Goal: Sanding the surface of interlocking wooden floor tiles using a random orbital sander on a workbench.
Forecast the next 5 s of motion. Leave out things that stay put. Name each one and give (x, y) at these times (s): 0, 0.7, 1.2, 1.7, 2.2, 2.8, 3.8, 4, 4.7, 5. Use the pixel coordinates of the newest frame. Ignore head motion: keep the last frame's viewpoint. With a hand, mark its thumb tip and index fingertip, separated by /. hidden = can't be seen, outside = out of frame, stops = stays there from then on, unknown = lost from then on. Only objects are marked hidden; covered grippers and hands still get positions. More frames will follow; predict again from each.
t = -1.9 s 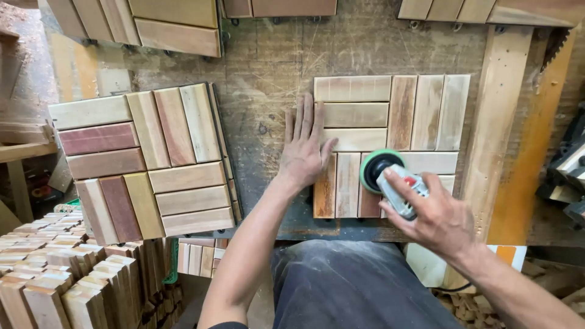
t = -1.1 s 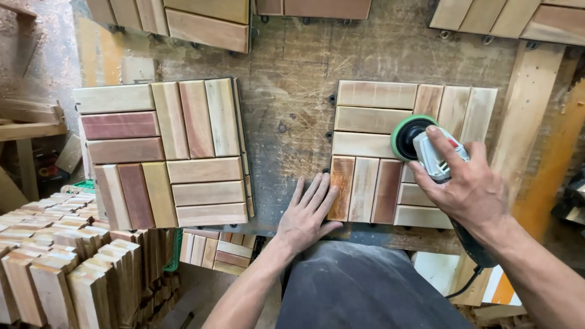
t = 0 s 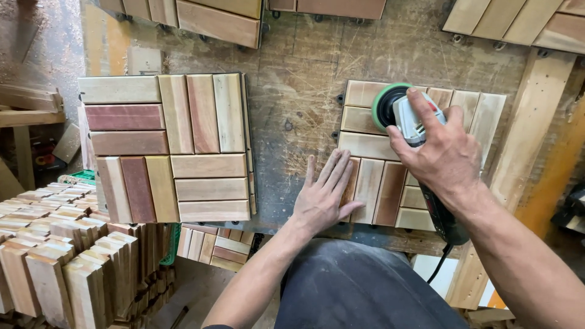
corded sander with green pad: (416, 131) (511, 125) (477, 111) (398, 103) (378, 129) (519, 151) (475, 249) (473, 228) (475, 239) (498, 213)
left hand: (367, 202)/(352, 160) (391, 153)/(364, 100) (393, 167)/(367, 115) (375, 191)/(355, 147) (345, 168)/(331, 139) (421, 138)/(420, 82) (436, 165)/(455, 129) (401, 202)/(409, 139) (386, 231)/(370, 171) (415, 191)/(405, 138)
right hand: (388, 132)/(413, 90) (489, 110)/(530, 82) (461, 92)/(494, 63) (374, 93)/(398, 55) (354, 128)/(369, 91) (493, 141)/(535, 112) (451, 240)/(489, 219) (452, 220)/(488, 196) (448, 233)/(484, 206) (474, 205)/(512, 180)

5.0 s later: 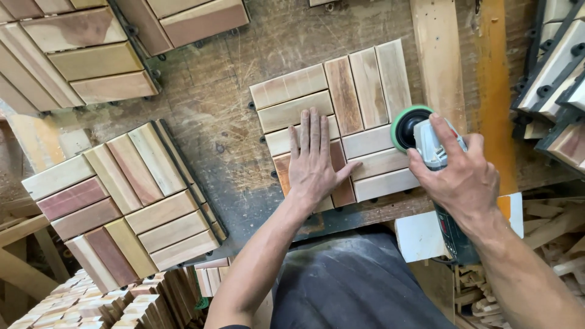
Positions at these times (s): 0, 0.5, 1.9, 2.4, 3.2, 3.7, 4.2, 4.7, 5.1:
corded sander with green pad: (435, 155) (417, 79) (271, 102) (314, 129) (431, 120) (410, 166) (342, 179) (337, 210) (414, 208)
left hand: (361, 162)/(324, 117) (367, 131)/(338, 83) (302, 159)/(245, 134) (317, 168)/(254, 122) (359, 137)/(342, 77) (357, 105)/(362, 64) (315, 100)/(317, 71) (312, 94)/(312, 69) (317, 100)/(309, 65)
right hand: (412, 156)/(435, 118) (391, 78)/(417, 36) (255, 112)/(248, 68) (299, 138)/(296, 99) (405, 120)/(430, 78) (387, 169)/(406, 131) (324, 185)/(327, 149) (324, 219)/(317, 188) (392, 219)/(408, 179)

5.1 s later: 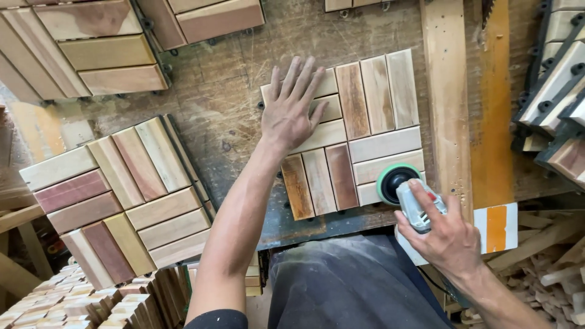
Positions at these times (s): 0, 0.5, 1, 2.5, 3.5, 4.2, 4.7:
corded sander with green pad: (420, 213) (432, 133) (381, 98) (458, 99) (401, 110) (402, 134) (460, 146)
wooden slat tile with an orange-brown corner slat: (347, 141) (348, 141) (347, 139) (347, 141) (346, 158) (345, 165) (344, 170)
left hand: (329, 102)/(323, 67) (359, 158)/(337, 111) (362, 191)/(348, 146) (356, 107)/(319, 65) (305, 157)/(270, 162) (342, 184)/(325, 148) (343, 125)/(320, 91)
right hand: (397, 222)/(415, 183) (408, 136)/(433, 94) (332, 60)/(348, 29) (432, 44)/(453, 17) (365, 59)/(382, 24) (361, 95)/(374, 66) (434, 100)/(449, 76)

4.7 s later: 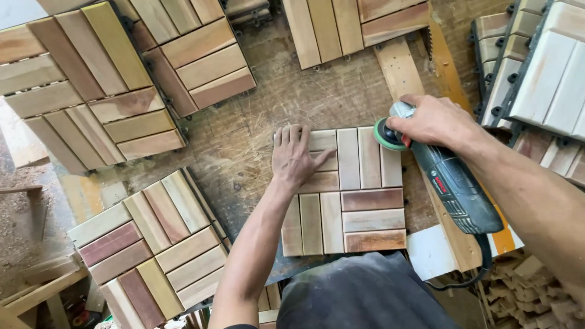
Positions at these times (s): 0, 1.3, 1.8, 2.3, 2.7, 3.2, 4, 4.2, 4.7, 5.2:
corded sander with green pad: (428, 153) (325, 151) (358, 148) (445, 140) (432, 146) (381, 140) (354, 121) (398, 112) (421, 119) (328, 151)
wooden slat tile with an orange-brown corner slat: (340, 191) (343, 179) (343, 180) (345, 180) (328, 189) (336, 164) (335, 160) (332, 162) (318, 170) (339, 183)
left hand: (332, 153)/(308, 129) (344, 206)/(324, 179) (343, 198)/(316, 168) (352, 144)/(328, 116) (320, 143)/(291, 141) (310, 191)/(283, 181) (335, 177)/(302, 146) (323, 141)/(285, 111) (276, 160)/(243, 162) (329, 222)/(280, 191)
right hand: (394, 120)/(406, 101) (277, 127)/(284, 103) (310, 123)/(321, 101) (407, 108)/(423, 88) (388, 108)/(407, 81) (335, 106)/(347, 78) (310, 93)/(322, 73) (353, 80)/(368, 59) (377, 84)/(393, 61) (286, 122)/(296, 97)

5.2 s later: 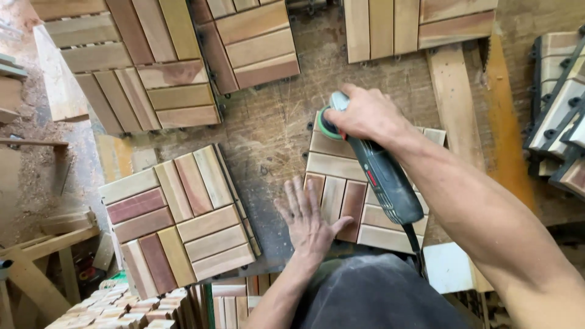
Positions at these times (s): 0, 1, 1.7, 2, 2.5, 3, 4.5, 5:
corded sander with green pad: (365, 149) (478, 169) (442, 137) (389, 143) (390, 146) (488, 147) (409, 186) (429, 131)
wooden slat tile with an orange-brown corner slat: (369, 183) (368, 184) (348, 162) (372, 180) (372, 180) (369, 180) (328, 171) (329, 166)
left hand: (351, 221)/(309, 181) (374, 155)/(355, 109) (302, 152)/(281, 166) (355, 210)/(321, 173) (363, 213)/(331, 176) (385, 247)/(382, 196) (318, 144)/(280, 128) (323, 138)/(287, 118)
right hand: (328, 113)/(340, 90) (453, 127)/(469, 113) (400, 92)/(420, 64) (349, 102)/(360, 80) (352, 113)/(364, 98) (454, 107)/(473, 88) (395, 200)/(384, 167) (410, 141)/(411, 109)

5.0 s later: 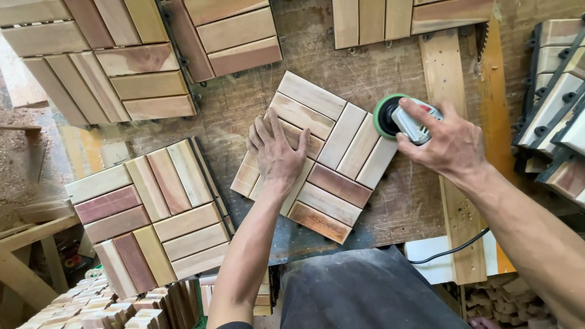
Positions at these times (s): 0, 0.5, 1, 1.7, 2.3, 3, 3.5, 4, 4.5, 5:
corded sander with green pad: (420, 126) (356, 164) (390, 137) (419, 125) (370, 160) (407, 132) (441, 161) (434, 180) (404, 140) (395, 110)
wooden slat tile with an orange-brown corner slat: (315, 161) (316, 161) (315, 160) (330, 154) stops
left hand: (309, 131)/(270, 110) (289, 128)/(266, 110) (292, 120)/(266, 104) (319, 106)/(297, 85) (318, 101)/(304, 82) (326, 106)/(309, 79) (357, 192)/(350, 158) (379, 136)/(391, 110) (339, 183)/(337, 155) (333, 162)/(300, 128)
right hand: (400, 136)/(402, 102) (339, 177)/(330, 148) (372, 147)/(372, 120) (395, 135)/(406, 99) (353, 170)/(351, 140) (384, 140)/(397, 104) (420, 166)/(435, 136) (411, 186)/(427, 154) (383, 145)/(391, 114) (373, 117)/(386, 82)

